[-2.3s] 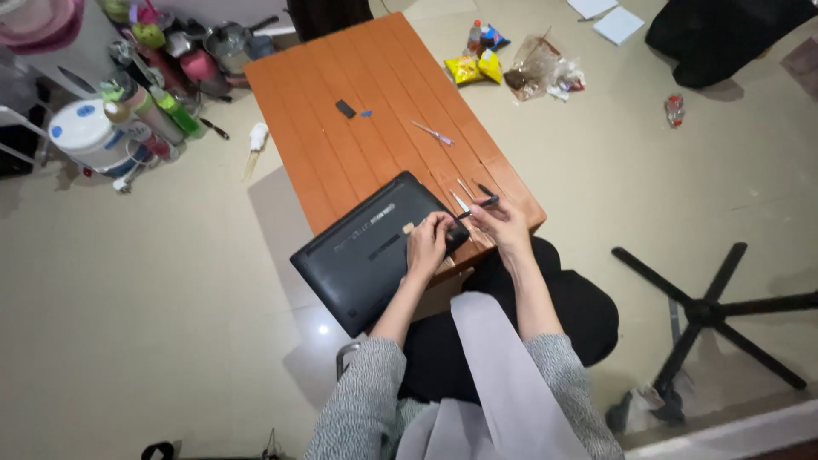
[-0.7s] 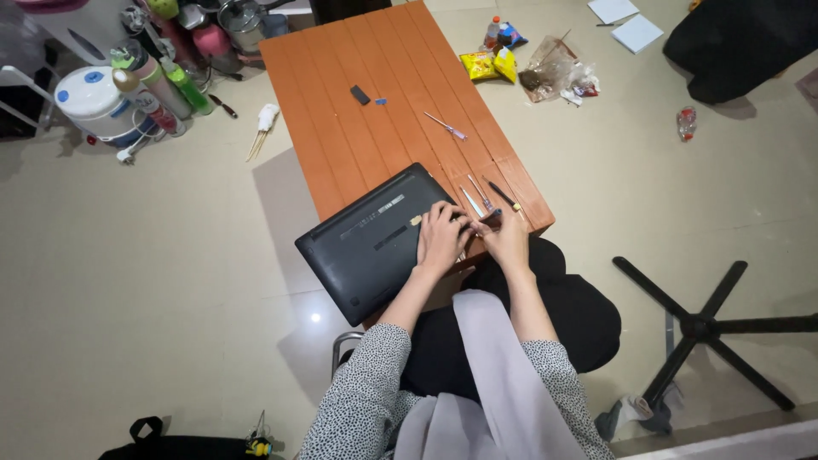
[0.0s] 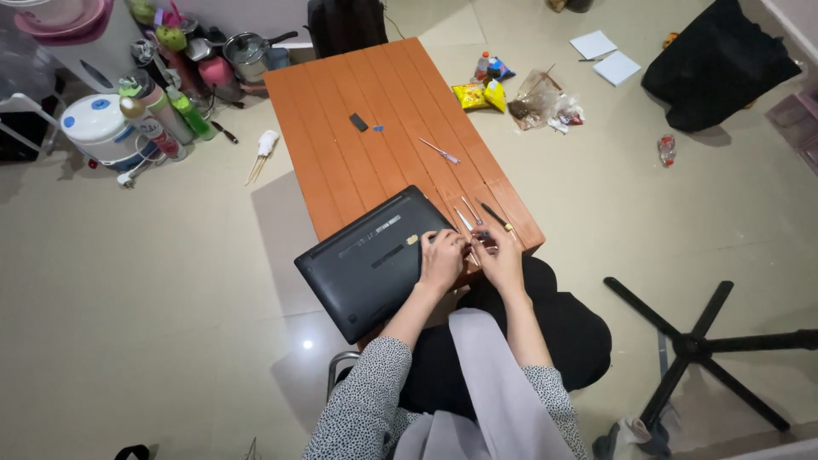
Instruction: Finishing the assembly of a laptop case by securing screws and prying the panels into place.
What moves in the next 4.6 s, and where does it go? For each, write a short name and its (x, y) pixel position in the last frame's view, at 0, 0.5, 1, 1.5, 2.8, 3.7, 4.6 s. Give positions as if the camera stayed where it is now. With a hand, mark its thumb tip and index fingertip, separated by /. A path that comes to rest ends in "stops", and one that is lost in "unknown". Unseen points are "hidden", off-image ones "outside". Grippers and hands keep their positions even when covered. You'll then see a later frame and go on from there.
black screwdriver with dark cap: (481, 236) (482, 240) (486, 237) (485, 238) (485, 237) (501, 220) (493, 232)
left hand: (463, 248)/(466, 248) (461, 247)/(468, 246) (468, 250)/(470, 244) (470, 250)/(466, 245) (470, 247)/(469, 245) (448, 243)/(464, 227) (470, 191)/(470, 188)
right hand: (473, 244)/(472, 231) (474, 244)/(478, 238) (482, 234)/(485, 229) (483, 234)/(487, 232) (482, 234)/(485, 231) (510, 232)/(511, 221) (521, 230)/(525, 223)

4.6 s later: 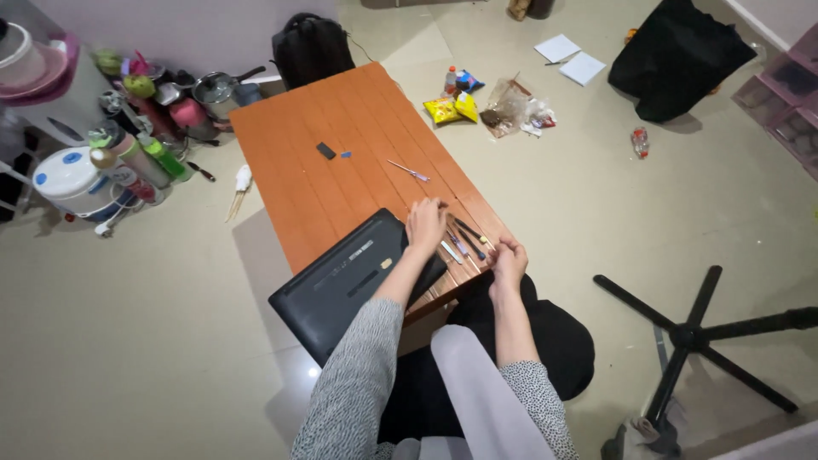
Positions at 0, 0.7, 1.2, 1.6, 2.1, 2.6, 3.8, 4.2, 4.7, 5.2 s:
black laptop: (354, 286) (354, 286) (354, 286) (354, 286) (354, 286) (360, 304) (349, 292) stops
left hand: (444, 210)/(445, 207) (452, 201)/(444, 196) (449, 200)/(442, 202) (408, 209)/(406, 211) (349, 355)/(346, 358) (333, 378)/(330, 377) (357, 384)/(357, 388) stops
right hand: (499, 245)/(503, 237) (491, 246)/(494, 240) (490, 243)/(492, 239) (501, 249)/(500, 245) (478, 256)/(477, 252) (431, 311)/(432, 316) (428, 315)/(423, 306) stops

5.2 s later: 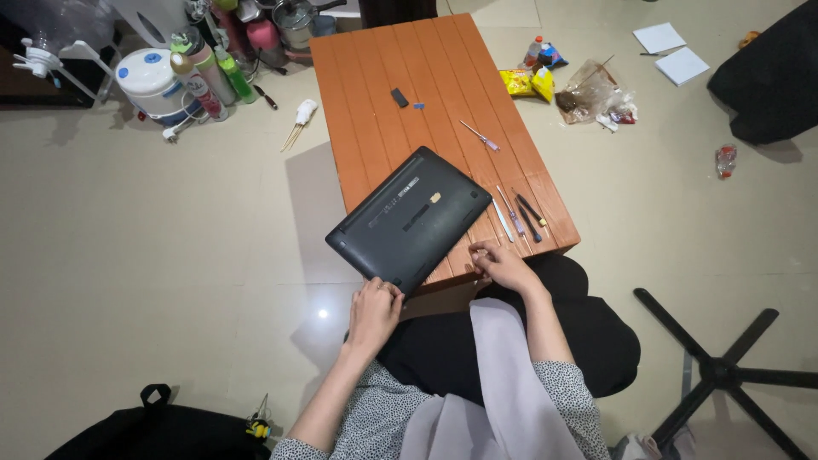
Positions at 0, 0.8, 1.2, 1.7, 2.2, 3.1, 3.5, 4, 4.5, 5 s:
black screwdriver with dark cap: (529, 222) (529, 222) (529, 222) (529, 222) (529, 222) (529, 222) (530, 222) (531, 217) (527, 216) (461, 251)
left hand: (400, 298)/(397, 303) (397, 296)/(394, 300) (400, 297)/(396, 299) (403, 295)/(397, 296) (398, 291)/(394, 293) (409, 289)/(388, 288) (406, 282)/(387, 285) (405, 282)/(385, 284) (408, 286)/(384, 283) (408, 272)/(384, 270)
right hand: (474, 260)/(469, 251) (482, 259)/(475, 248) (479, 256)/(475, 245) (480, 252)/(477, 244) (484, 248)/(480, 243) (534, 233)/(546, 224) (532, 239)/(538, 231) (542, 232)/(544, 232) (540, 229)/(541, 227) (476, 252)/(472, 246)

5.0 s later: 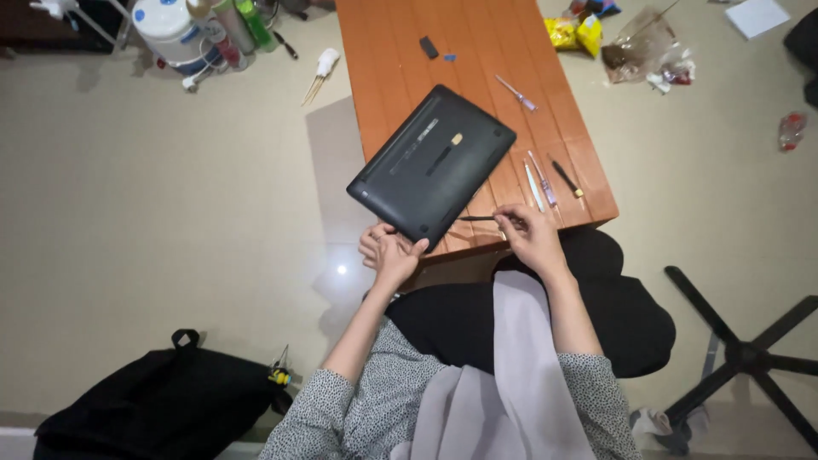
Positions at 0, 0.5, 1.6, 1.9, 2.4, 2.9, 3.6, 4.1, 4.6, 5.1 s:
black screwdriver with dark cap: (483, 218) (460, 231) (441, 250) (442, 253) (445, 254) (446, 251) (442, 249) (436, 253) (444, 256) (441, 261)
left hand: (425, 238)/(400, 235) (423, 238)/(390, 229) (419, 245)/(389, 229) (428, 249)/(428, 245) (425, 250)/(429, 248) (430, 249)/(429, 231) (426, 249)/(425, 229) (425, 247)/(426, 227) (426, 261)/(415, 231) (427, 253)/(425, 247)
right hand: (498, 221)/(495, 214) (472, 235)/(468, 230) (444, 254)/(441, 251) (432, 254)/(440, 253) (431, 251)/(439, 247) (436, 253)/(443, 249) (437, 252)/(440, 247) (438, 254)/(438, 247) (440, 250)/(450, 251) (433, 252)/(451, 259)

